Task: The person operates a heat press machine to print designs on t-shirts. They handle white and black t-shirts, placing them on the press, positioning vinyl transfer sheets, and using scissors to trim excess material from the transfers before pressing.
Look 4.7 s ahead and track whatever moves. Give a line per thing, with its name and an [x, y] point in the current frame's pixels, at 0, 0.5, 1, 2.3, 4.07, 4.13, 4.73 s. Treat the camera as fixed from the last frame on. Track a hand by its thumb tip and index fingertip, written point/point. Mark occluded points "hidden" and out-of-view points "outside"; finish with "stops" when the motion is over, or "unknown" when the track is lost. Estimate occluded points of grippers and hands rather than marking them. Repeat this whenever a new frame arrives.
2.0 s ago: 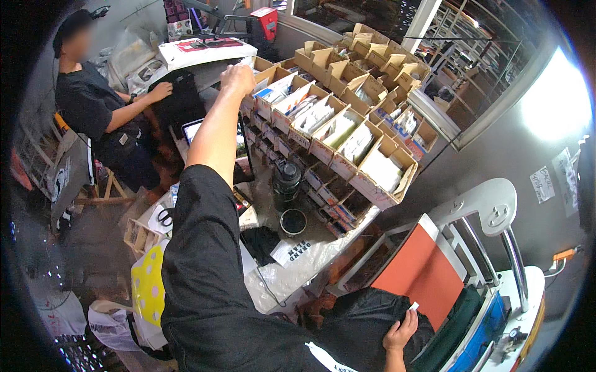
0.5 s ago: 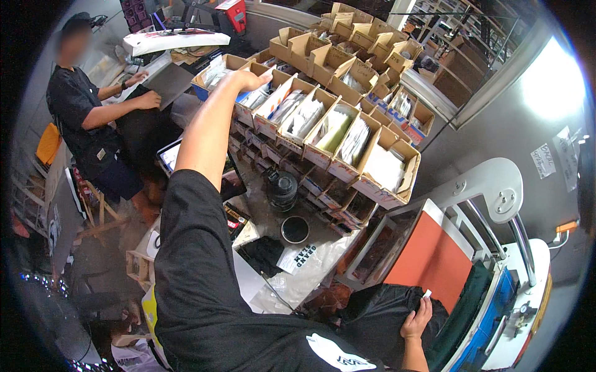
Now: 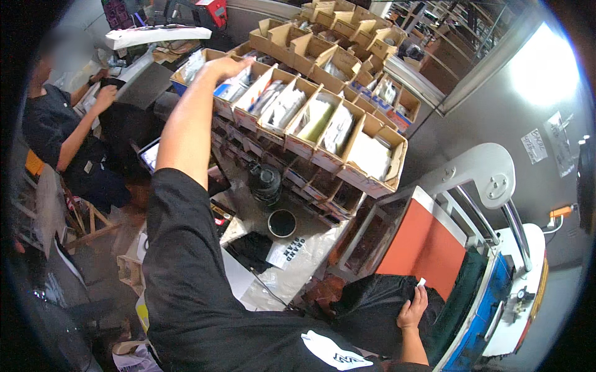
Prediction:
small gray neck label transfer: hidden hidden [227, 63] [231, 63] [256, 71] [270, 85] [377, 331]
left hand: [259, 61]/[239, 70] [227, 72]/[234, 61] [224, 64]/[224, 59] [225, 63]/[223, 61] [250, 62]/[239, 60] [278, 84]/[272, 72] [373, 329]/[382, 329]
right hand: [408, 303]/[417, 289] [408, 302]/[417, 289] [409, 301]/[418, 288] [408, 301]/[418, 288] [407, 299]/[417, 286] [407, 299]/[417, 286] [387, 329]/[383, 330]

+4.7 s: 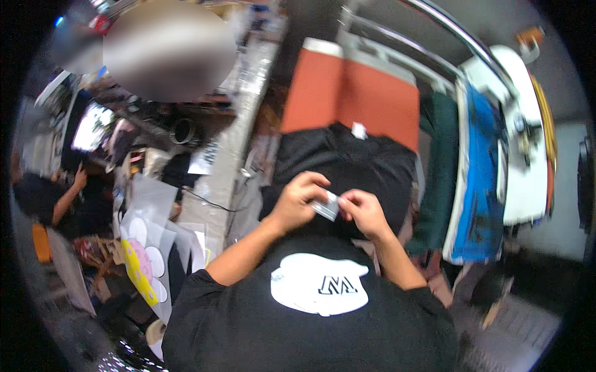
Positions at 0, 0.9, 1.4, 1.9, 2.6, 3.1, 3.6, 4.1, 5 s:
black t-shirt: [343, 177] [342, 194] stops
small gray neck label transfer: [326, 206] [354, 151] [354, 151] [354, 151] [363, 151] [361, 146] [360, 148] [359, 146] [354, 146]
left hand: [316, 203]/[324, 199] [338, 167]/[331, 159] [339, 169]/[349, 157] [339, 169]/[350, 157] [348, 163]/[352, 155] [354, 155]/[353, 150] [352, 157]/[352, 153] [346, 155]/[348, 145] [338, 164]/[339, 157]
right hand: [339, 201]/[338, 205] [370, 169]/[374, 163] [367, 172]/[364, 158] [365, 173]/[364, 158] [369, 164]/[369, 157] [367, 156]/[369, 152] [367, 156]/[368, 152] [363, 156]/[367, 149] [370, 169]/[374, 163]

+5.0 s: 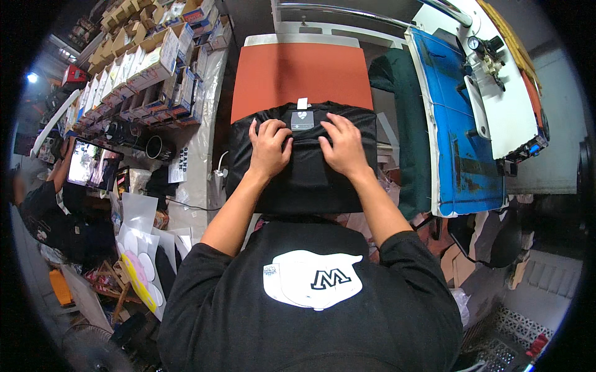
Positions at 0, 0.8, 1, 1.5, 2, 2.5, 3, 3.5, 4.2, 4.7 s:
black t-shirt: [304, 167] [304, 167] [304, 167] [304, 167] [306, 165] [315, 213] stops
blue and white heat press head: [477, 116] [477, 116] [477, 116] [477, 116] [477, 116] [478, 115] [455, 97] [377, 107] [322, 152] [388, 153]
dark green t-shirt with court print: [408, 126] [408, 126] [408, 126] [408, 126] [408, 126] [408, 126] [408, 126] [408, 126] [408, 126] [427, 130]
left hand: [290, 141]/[289, 134] [294, 142]/[296, 128] [294, 142]/[296, 129] [293, 142]/[294, 126] [280, 124]/[275, 118] [221, 204]/[219, 201] [244, 234]/[241, 230] [263, 274]/[260, 271] [275, 291]/[277, 292] [352, 226]/[354, 222]
right hand: [322, 137]/[326, 130] [321, 141]/[315, 128] [321, 142]/[315, 128] [318, 139]/[314, 126] [349, 124]/[344, 116] [503, 158]/[502, 168] [484, 140]/[484, 149] [412, 127]/[470, 112] [388, 162]/[427, 125] [479, 197]/[467, 194]

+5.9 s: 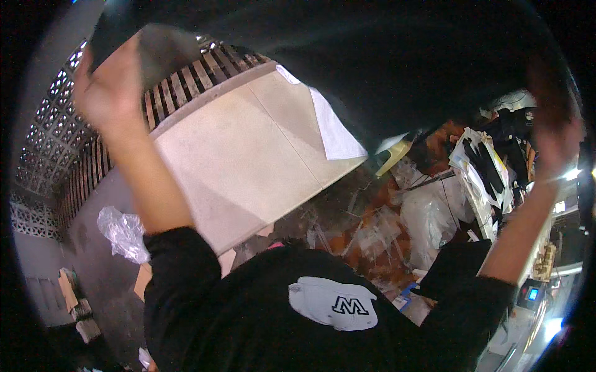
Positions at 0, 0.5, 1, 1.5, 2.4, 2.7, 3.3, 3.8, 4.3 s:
dark green t-shirt with court print: [363, 60] [222, 139] [228, 160] stops
translucent transfer film sheet: hidden [363, 98] [363, 98] [363, 98] [362, 99] [360, 100] [358, 98] [408, 87] [435, 167]
left hand: [96, 49]/[117, 19] [153, 223]/[148, 221] [254, 198]/[241, 184] [275, 201]/[265, 190] [358, 146]/[346, 130] unknown
right hand: [536, 55]/[515, 38] [329, 142]/[325, 146] [337, 235]/[342, 237] [383, 223]/[383, 225] [357, 137]/[355, 132] [355, 137]/[352, 132] [364, 121]/[361, 118] [449, 87]/[450, 86] [448, 215]/[449, 216]

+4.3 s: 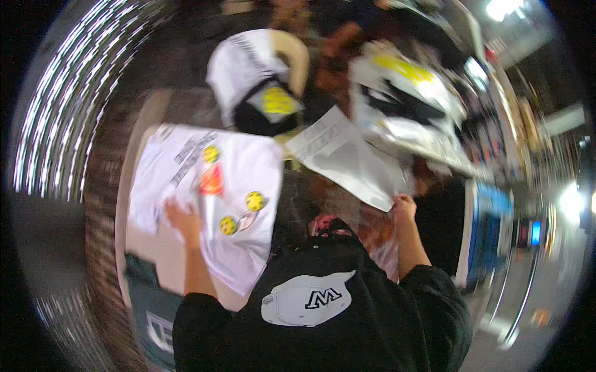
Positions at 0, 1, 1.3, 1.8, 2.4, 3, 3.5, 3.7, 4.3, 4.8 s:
black t-shirt: [440, 223] [440, 223] [440, 223] [440, 223] [440, 223] [440, 223] [450, 227] [452, 230] [444, 231] [444, 230]
blue and white heat press head: [503, 232] [503, 232] [503, 232] [503, 232] [505, 223] [496, 265] [484, 303] [492, 303] [495, 312] [495, 312]
left hand: [191, 204]/[174, 196] [204, 259]/[185, 262] [241, 242]/[226, 238] [286, 207]/[284, 208] [383, 200]/[379, 196] [476, 184]/[476, 184] [485, 216]/[485, 216] [480, 217]/[482, 219] [473, 220]/[475, 222] [473, 214]/[476, 218]
right hand: [395, 195]/[398, 193] [383, 208]/[384, 210] [356, 180]/[354, 179] [510, 221]/[515, 220] [505, 209]/[505, 218] [498, 268]/[495, 278] [485, 312]/[484, 318] [495, 310]/[496, 313] [476, 223]/[479, 225] [477, 224]/[478, 225]

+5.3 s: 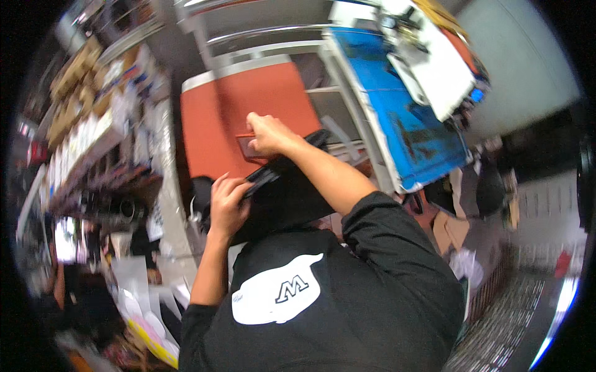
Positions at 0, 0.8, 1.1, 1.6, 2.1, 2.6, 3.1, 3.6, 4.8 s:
black t-shirt: [279, 195] [276, 190] [273, 188] [273, 199] [273, 203] [271, 210] [275, 215] [269, 201] [262, 162]
small orange pressing pad: [251, 147] [424, 149] stops
left hand: [247, 196]/[250, 186] [237, 158]/[233, 153] [191, 200]/[185, 194] [163, 209]/[160, 206] [176, 223]/[176, 216] [173, 226]/[170, 216] [175, 236]/[170, 232] [150, 194]/[148, 192] [206, 201]/[190, 191]
right hand: [254, 142]/[256, 127] [321, 139]/[318, 129] [353, 123]/[350, 120] [377, 142]/[377, 139] [362, 155]/[361, 146] [358, 178]/[359, 165] [364, 165]/[363, 164] [361, 122]/[357, 120] [333, 169]/[336, 172]

